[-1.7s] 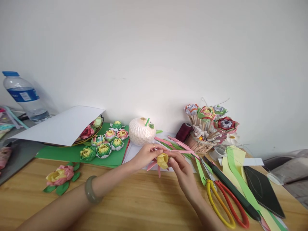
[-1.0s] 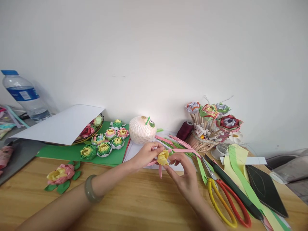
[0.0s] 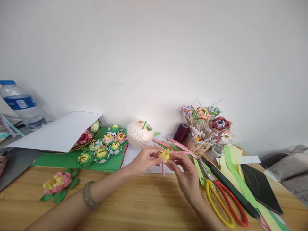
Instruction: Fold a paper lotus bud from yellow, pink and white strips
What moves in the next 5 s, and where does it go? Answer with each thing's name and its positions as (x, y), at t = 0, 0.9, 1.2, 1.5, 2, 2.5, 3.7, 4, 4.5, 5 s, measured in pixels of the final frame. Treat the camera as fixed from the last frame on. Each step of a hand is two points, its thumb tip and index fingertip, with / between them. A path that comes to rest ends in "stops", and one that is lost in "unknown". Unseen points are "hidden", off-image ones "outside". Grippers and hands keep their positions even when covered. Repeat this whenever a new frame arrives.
left hand: (166, 161)/(169, 155) (165, 164)/(165, 157) (166, 164)/(166, 155) (166, 165)/(169, 155) (167, 170)/(171, 159) (166, 168)/(174, 156) (162, 156)/(162, 155) (167, 156)/(166, 156) (168, 170)/(174, 153) (169, 164)/(171, 153)
right hand: (169, 160)/(168, 156) (169, 162)/(168, 162) (170, 159)/(171, 154) (170, 162)/(168, 157) (167, 162)/(168, 163) (162, 170)/(166, 163) (166, 170)/(162, 170) (168, 168)/(161, 167) (169, 163)/(166, 158) (171, 164)/(170, 158)

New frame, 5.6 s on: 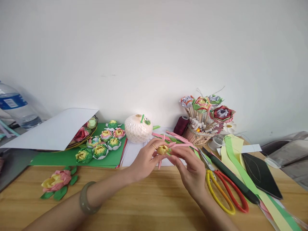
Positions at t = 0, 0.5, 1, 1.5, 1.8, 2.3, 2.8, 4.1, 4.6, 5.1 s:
yellow and pink paper lotus bud: (163, 150) (167, 153) (166, 155) (167, 156) (167, 156) (168, 156) (167, 155) (164, 159) (159, 168) (157, 170)
left hand: (167, 154)/(171, 147) (164, 157)/(173, 150) (162, 158)/(172, 155) (165, 159)/(173, 155) (164, 158)/(174, 153) (166, 162)/(174, 155) (164, 157)/(174, 152) (166, 164)/(168, 156) (156, 158)/(161, 162) (157, 162)/(158, 158)
right hand: (174, 155)/(171, 150) (175, 150)/(173, 148) (172, 150)/(169, 151) (175, 152)/(175, 152) (173, 151)/(174, 150) (174, 150)/(175, 150) (174, 150)/(177, 148) (167, 151)/(167, 152) (161, 158)/(163, 160) (158, 158)/(160, 161)

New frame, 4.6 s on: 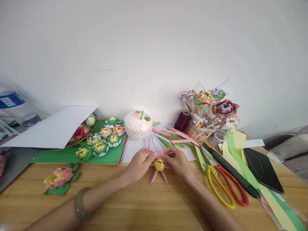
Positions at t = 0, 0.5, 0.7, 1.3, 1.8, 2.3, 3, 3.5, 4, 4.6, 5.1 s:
yellow and pink paper lotus bud: (159, 164) (157, 166) (157, 166) (156, 166) (156, 167) (156, 167) (156, 167) (156, 167) (156, 168) stops
left hand: (156, 154)/(161, 158) (157, 159)/(159, 155) (158, 158)/(157, 156) (159, 158)/(156, 157) stops
right hand: (161, 155)/(164, 156) (159, 154)/(160, 158) (158, 155)/(160, 158) (159, 156)/(161, 159) (159, 158)/(160, 158) (158, 157)/(160, 158) (158, 158)/(160, 158) (158, 158)/(159, 158) (157, 157)/(159, 158) (157, 159)/(159, 160) (157, 160)/(159, 162)

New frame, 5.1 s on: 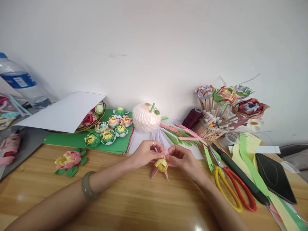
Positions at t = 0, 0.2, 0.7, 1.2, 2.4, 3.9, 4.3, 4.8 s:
yellow and pink paper lotus bud: (162, 164) (161, 163) (163, 161) (164, 160) (163, 150) (164, 146) (168, 148) (168, 149)
left hand: (166, 155)/(163, 153) (165, 155)/(163, 155) (166, 153)/(163, 154) (164, 147)/(166, 143) (163, 151)/(163, 153) (159, 140)/(155, 144) (166, 151)/(164, 145) (163, 151)/(168, 144)
right hand: (166, 155)/(167, 157) (165, 155)/(167, 158) (165, 153)/(164, 157) (169, 154)/(167, 155) (167, 151)/(168, 157) (162, 155)/(171, 136) (169, 152)/(169, 145) (171, 153)/(169, 142)

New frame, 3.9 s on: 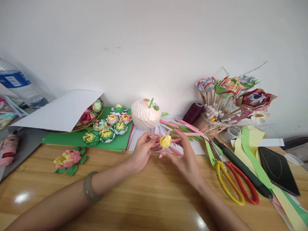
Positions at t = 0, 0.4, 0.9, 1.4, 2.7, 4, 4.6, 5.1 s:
yellow and pink paper lotus bud: (165, 142) (168, 144) (169, 145) (166, 145) (161, 151) (162, 153) (163, 158) (163, 160)
left hand: (160, 137)/(155, 140) (166, 148)/(165, 141) (164, 148)/(168, 140) (161, 144)/(162, 146) (163, 144)/(161, 142) (165, 145)/(162, 145) (168, 149)/(163, 149) (168, 149)/(162, 149)
right hand: (162, 152)/(172, 132) (170, 148)/(170, 141) (171, 149)/(170, 138) (170, 150)/(171, 147) (162, 153)/(163, 148) (163, 154)/(169, 146) (162, 161)/(168, 150) (166, 152)/(166, 151)

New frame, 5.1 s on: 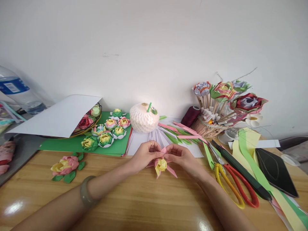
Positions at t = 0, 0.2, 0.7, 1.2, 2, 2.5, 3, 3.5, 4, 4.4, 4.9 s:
yellow and pink paper lotus bud: (161, 164) (163, 165) (162, 165) (161, 162) (162, 163) (164, 158) (161, 151) (160, 151) (159, 148) (162, 152) (163, 154)
left hand: (166, 153)/(161, 153) (168, 155)/(163, 155) (167, 156)/(163, 155) (166, 152)/(161, 154) (166, 154)/(161, 155) (164, 148)/(163, 149) (159, 146)/(159, 148) (156, 143)/(157, 145) (157, 140)/(155, 142) (159, 141)/(157, 145) (165, 147)/(163, 141)
right hand: (164, 155)/(164, 154) (164, 157)/(166, 156) (165, 156)/(165, 157) (163, 153)/(164, 156) (167, 156)/(164, 159) (173, 150)/(169, 149) (165, 149)/(167, 157) (165, 150)/(166, 158) (167, 151)/(171, 156) (159, 159)/(161, 142) (165, 155)/(160, 145)

